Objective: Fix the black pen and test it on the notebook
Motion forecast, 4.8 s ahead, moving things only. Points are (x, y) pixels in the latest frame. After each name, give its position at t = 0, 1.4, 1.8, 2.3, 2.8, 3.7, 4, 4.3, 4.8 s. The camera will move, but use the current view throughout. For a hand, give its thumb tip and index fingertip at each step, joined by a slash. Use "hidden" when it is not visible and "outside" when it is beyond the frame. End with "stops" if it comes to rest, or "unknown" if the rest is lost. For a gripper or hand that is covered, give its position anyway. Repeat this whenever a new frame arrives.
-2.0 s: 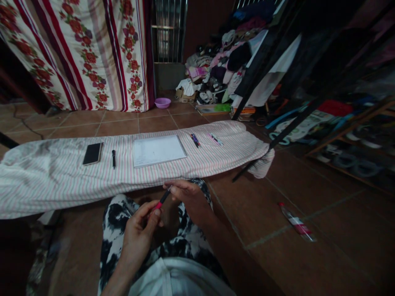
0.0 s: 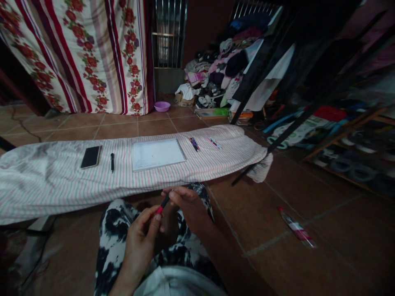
pink pen with black grip: (160, 210) (157, 211) (157, 213) (158, 212) (160, 214) (156, 218) (155, 217) (154, 215) (156, 213)
left hand: (162, 214)/(162, 209) (160, 214)/(162, 212) (160, 214)/(163, 212) (160, 213)/(165, 215) (160, 216)/(166, 216) (158, 219)/(163, 222) (157, 218)/(163, 224) (157, 215)/(162, 217) (158, 214)/(162, 213)
right hand: (170, 193)/(165, 197) (166, 192)/(160, 193) (165, 192)/(160, 196) (166, 193)/(161, 194) (168, 193)/(161, 192) (163, 202)/(157, 201) (163, 199)/(157, 197) (164, 196)/(158, 197) (163, 194)/(157, 189)

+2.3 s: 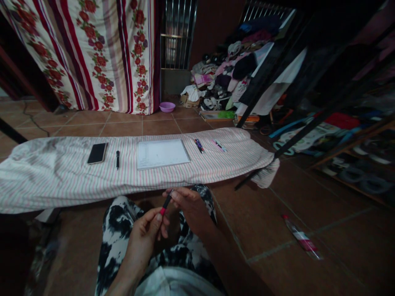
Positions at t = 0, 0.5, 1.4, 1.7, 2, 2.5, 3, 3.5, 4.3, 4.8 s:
pink pen with black grip: (163, 210) (165, 213) (162, 217) (160, 215) (160, 214) (161, 212) (151, 197) (153, 196) (156, 199) (171, 193)
left hand: (165, 212)/(169, 214) (166, 215)/(171, 215) (164, 217)/(168, 221) (163, 216)/(167, 223) (163, 214)/(167, 216) (164, 212)/(167, 213) (150, 196)/(152, 187) (153, 195)/(154, 189) (156, 198)/(158, 190) (171, 192)/(173, 186)
right hand: (172, 193)/(167, 193) (174, 193)/(167, 191) (170, 201)/(164, 199) (169, 198)/(163, 196) (170, 196)/(164, 196) (169, 193)/(163, 188) (161, 222)/(162, 190) (166, 217)/(162, 188) (167, 220)/(166, 193) (166, 205)/(170, 185)

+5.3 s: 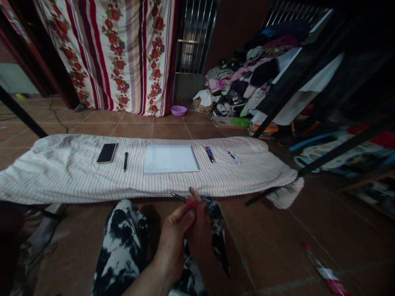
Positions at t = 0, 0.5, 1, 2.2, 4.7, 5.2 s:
pink pen with black grip: (189, 202) (209, 180) (204, 166) (201, 166) hidden (211, 164)
left hand: (197, 212)/(199, 203) (171, 185)/(174, 180) (171, 178)/(173, 172) stops
right hand: (202, 200)/(190, 190) (211, 173)/(202, 171) (196, 163)/(195, 163) (194, 164)/(192, 168) unknown

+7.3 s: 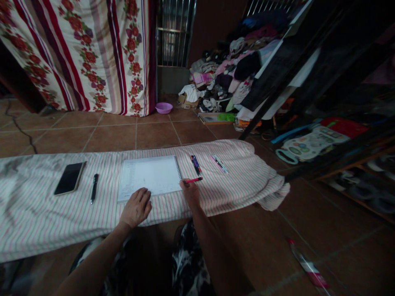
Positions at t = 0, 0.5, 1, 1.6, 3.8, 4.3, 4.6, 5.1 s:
pink pen with black grip: (191, 181) (196, 180) (199, 179) (199, 181) hidden (200, 180) stops
right hand: (182, 182)/(180, 183) (187, 180)/(184, 184) (190, 179)/(187, 183) (190, 180)/(187, 183) unknown

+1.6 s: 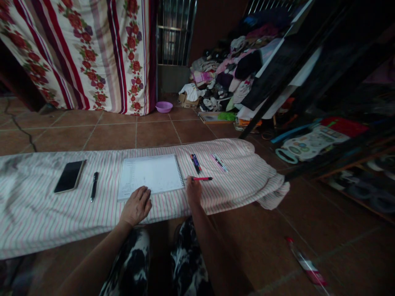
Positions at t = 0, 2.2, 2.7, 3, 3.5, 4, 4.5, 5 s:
pink pen with black grip: (199, 179) hidden (200, 179) (200, 179) (200, 179) (201, 178) (200, 176) (206, 165)

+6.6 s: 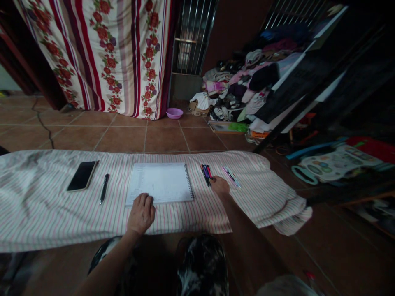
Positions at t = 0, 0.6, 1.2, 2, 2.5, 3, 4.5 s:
black pen: (104, 188) (104, 188) (104, 188) (104, 189) (106, 191) (142, 187) (152, 178)
left hand: (151, 205)/(155, 200) (151, 205)/(154, 201) (152, 205)/(154, 199) (108, 191)/(102, 189) (110, 193)/(106, 192) (145, 195)/(145, 193) (161, 179)/(158, 176)
right hand: (211, 180)/(212, 180) (195, 179)/(193, 175) (166, 202)/(161, 197) (169, 204)/(163, 200) (169, 204)/(163, 200) (168, 203)/(163, 199) (167, 175)/(166, 177)

